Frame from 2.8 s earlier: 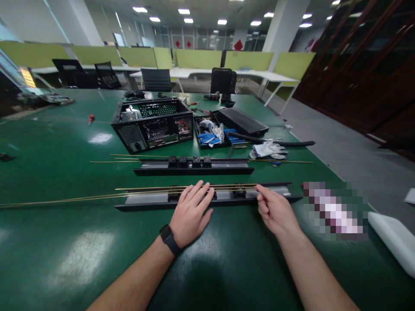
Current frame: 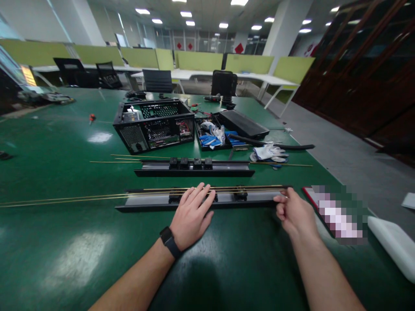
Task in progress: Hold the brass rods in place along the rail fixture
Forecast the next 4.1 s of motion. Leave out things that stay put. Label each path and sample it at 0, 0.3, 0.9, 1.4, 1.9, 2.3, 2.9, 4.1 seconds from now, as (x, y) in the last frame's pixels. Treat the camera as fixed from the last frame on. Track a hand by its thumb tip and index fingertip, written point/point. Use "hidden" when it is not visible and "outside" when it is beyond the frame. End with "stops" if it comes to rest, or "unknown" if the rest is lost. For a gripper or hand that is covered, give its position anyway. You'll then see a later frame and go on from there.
right hand: (286, 186)/(284, 192) (283, 189)/(284, 192) (281, 188)/(282, 192) (281, 190)/(281, 192) (282, 191)/(283, 192) (282, 191)/(282, 193) (270, 189)/(271, 193) (249, 190)/(251, 198)

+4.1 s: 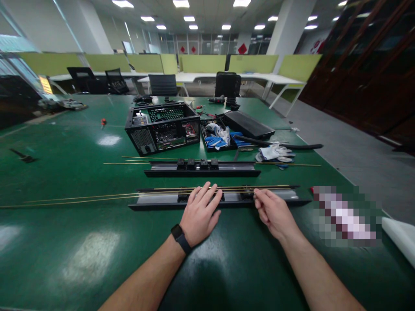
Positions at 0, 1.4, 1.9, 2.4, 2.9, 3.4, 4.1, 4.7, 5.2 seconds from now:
long brass rod: (135, 194) (172, 192) (174, 192) (184, 191) (210, 192) (223, 192) (231, 190) (252, 189) (262, 190)
right hand: (255, 189)/(258, 198) (292, 183)/(293, 191) (281, 184)/(280, 191) (277, 184)/(277, 193) (285, 184)/(285, 192) (283, 185)/(282, 193) (278, 185)/(279, 194) (285, 184)/(286, 192) unknown

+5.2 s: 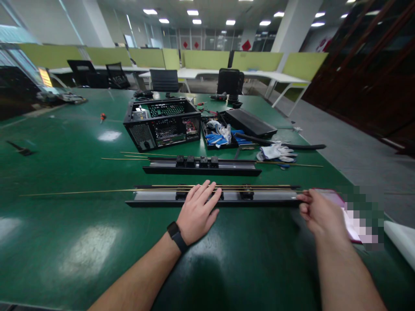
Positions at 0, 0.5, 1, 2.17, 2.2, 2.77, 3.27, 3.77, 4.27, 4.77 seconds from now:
long brass rod: (263, 189) (275, 190) (273, 189) (281, 191) (281, 191) (275, 190) (268, 190) (269, 190) (250, 189) (215, 189)

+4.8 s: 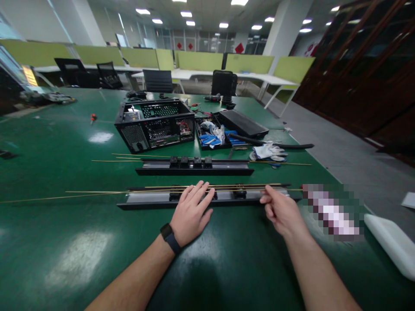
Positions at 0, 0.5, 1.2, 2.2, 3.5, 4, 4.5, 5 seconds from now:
long brass rod: (209, 189) (199, 189) (180, 191) (159, 192) (144, 193) (137, 193) (128, 193) (126, 194)
right hand: (265, 186)/(265, 192) (264, 186)/(262, 192) (271, 185)/(272, 191) (265, 186)/(266, 192) (259, 187)/(259, 192) (258, 187)/(256, 192) (252, 188)/(253, 195) (251, 189)/(249, 193)

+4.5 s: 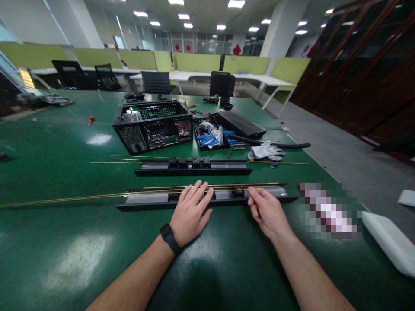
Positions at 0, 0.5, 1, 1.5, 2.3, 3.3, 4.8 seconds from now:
long brass rod: (126, 194) (124, 195) (126, 195) (139, 194) (156, 191) (169, 191) (214, 190)
right hand: (250, 187)/(251, 194) (249, 188)/(247, 192) (251, 187)/(252, 193) (260, 184)/(261, 192) (267, 183)/(268, 190) (258, 186)/(256, 191) (265, 184)/(266, 190)

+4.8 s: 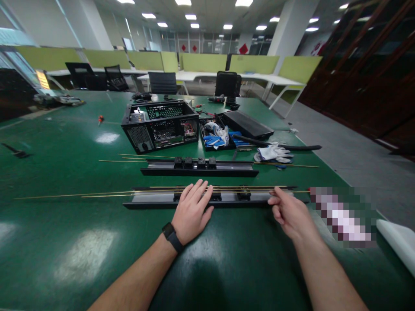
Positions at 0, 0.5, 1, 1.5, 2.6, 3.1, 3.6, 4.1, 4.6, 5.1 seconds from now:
long brass rod: (219, 191) (212, 190) (208, 190) (226, 189) (251, 191) (263, 190) (255, 191) (243, 191) (230, 191) (218, 191)
right hand: (273, 187)/(273, 193) (275, 187)/(274, 194) (276, 187)/(275, 194) (276, 187)/(276, 194) (277, 186)/(279, 195) (282, 185)/(285, 195) (284, 185)/(281, 192) (283, 186)/(282, 192) unknown

